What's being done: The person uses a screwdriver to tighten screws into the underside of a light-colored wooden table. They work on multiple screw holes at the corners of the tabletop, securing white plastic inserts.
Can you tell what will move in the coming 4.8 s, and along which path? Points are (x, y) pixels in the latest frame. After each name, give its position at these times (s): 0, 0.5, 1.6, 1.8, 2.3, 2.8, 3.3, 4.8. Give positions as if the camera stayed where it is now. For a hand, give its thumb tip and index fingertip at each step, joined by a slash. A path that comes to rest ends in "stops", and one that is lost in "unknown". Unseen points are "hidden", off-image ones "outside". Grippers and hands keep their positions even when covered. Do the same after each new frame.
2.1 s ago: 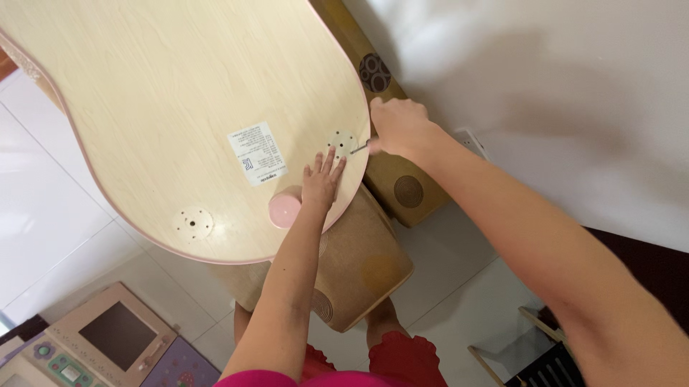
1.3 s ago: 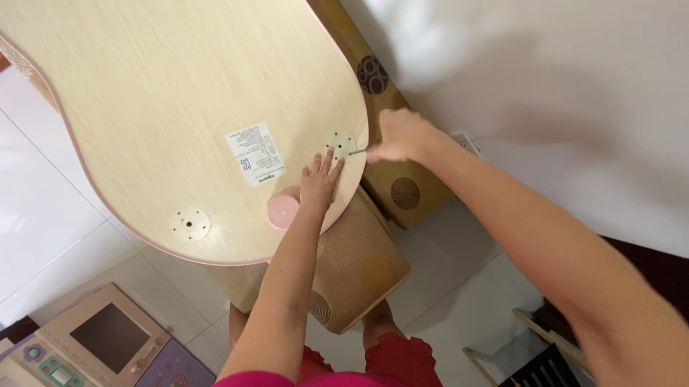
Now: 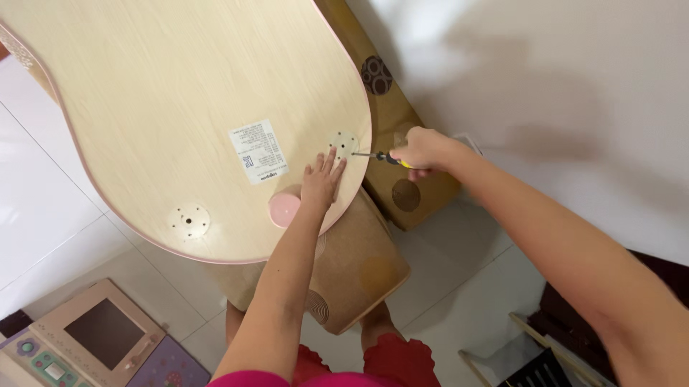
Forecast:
black and yellow screwdriver: (385, 158) (376, 145) (389, 151) (384, 146) (377, 151) (376, 156) (379, 150) (375, 135)
left hand: (328, 192)/(346, 158) (329, 193)/(346, 156) (330, 195)/(348, 157) (331, 198)/(348, 158) (331, 196)/(347, 158) (328, 201)/(346, 159) (330, 195)/(346, 158) (377, 148)/(374, 139)
right hand: (393, 157)/(412, 166) (385, 137)/(396, 142) (396, 163)/(399, 141) (405, 146)/(403, 141) (393, 155)/(399, 154) (379, 153)/(395, 154) (380, 151)/(401, 146) (370, 146)/(382, 110)

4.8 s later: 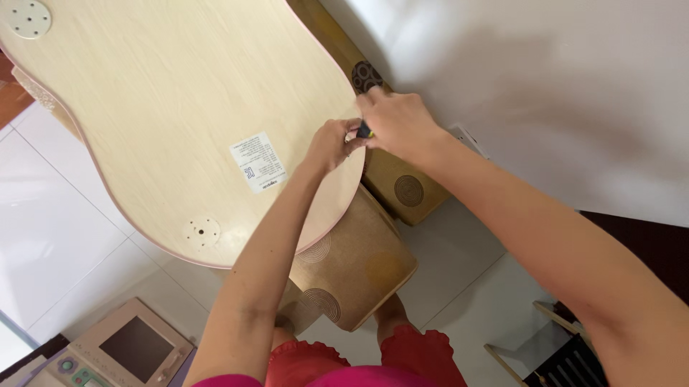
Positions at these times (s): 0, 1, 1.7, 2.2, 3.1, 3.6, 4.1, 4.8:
black and yellow screwdriver: (364, 130) (366, 145) (375, 145) (360, 146) outside outside hidden outside
left hand: (369, 143)/(366, 134) (315, 212)/(324, 170) (318, 214)/(327, 172) (326, 210)/(314, 179) outside outside outside outside
right hand: (360, 142)/(368, 105) (379, 143)/(382, 137) (381, 140)/(395, 139) (376, 154)/(393, 147) outside outside unknown

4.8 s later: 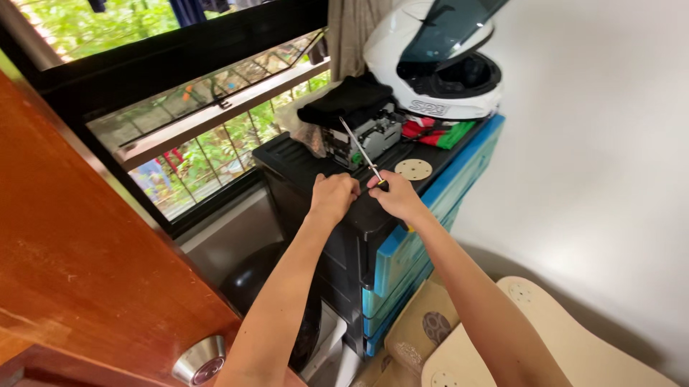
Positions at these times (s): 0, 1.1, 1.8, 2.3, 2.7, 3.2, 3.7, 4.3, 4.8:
black and yellow screwdriver: (380, 180) (499, 272) outside outside outside outside outside outside outside
small metal screw: hidden (430, 200) outside outside outside outside outside outside outside
left hand: (353, 199)/(355, 197) (425, 194)/(432, 193) outside outside outside outside outside outside outside
right hand: (371, 191)/(373, 186) (497, 272)/(495, 271) outside outside outside outside outside outside outside

